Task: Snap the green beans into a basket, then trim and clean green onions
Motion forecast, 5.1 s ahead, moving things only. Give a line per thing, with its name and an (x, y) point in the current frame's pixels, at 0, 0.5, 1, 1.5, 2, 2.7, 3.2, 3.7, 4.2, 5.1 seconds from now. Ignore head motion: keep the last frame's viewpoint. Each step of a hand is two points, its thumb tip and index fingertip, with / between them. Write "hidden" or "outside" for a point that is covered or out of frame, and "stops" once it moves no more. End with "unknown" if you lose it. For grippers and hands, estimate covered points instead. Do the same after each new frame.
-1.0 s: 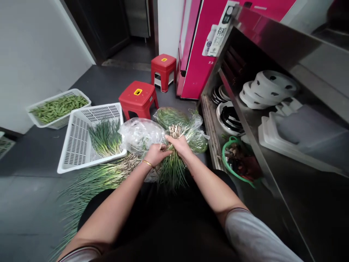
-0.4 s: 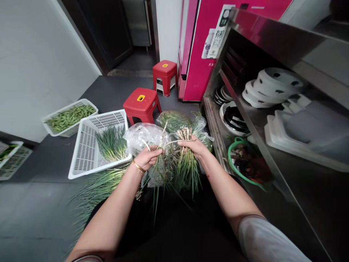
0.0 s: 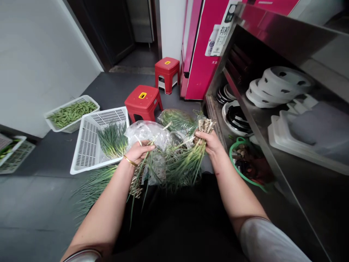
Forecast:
large bunch of green onions: (196, 149) (182, 152) (182, 160) (197, 156) (191, 151) (184, 154) (192, 150) (192, 151) (181, 157) (183, 154)
small handful of green onion stalks: (148, 156) (151, 153) (148, 148) (149, 145) (162, 159) (165, 159) (155, 149) (161, 153) (168, 153) (164, 156)
left hand: (155, 147)/(151, 147) (164, 149)/(159, 151) (160, 144)/(158, 151) (160, 144)/(157, 143) (175, 156)/(173, 158) (178, 158)/(176, 158) (166, 142)/(163, 148) (175, 149)/(169, 152) (179, 155)/(173, 149) (172, 152)/(175, 152)
right hand: (196, 134)/(198, 134) (175, 142)/(175, 139) (173, 157)/(177, 154) (188, 151)/(191, 149) (183, 141)/(187, 143) (177, 145)/(180, 145) (187, 138)/(189, 137) (181, 140)/(182, 141) (173, 146)/(176, 148) (175, 146)/(177, 145)

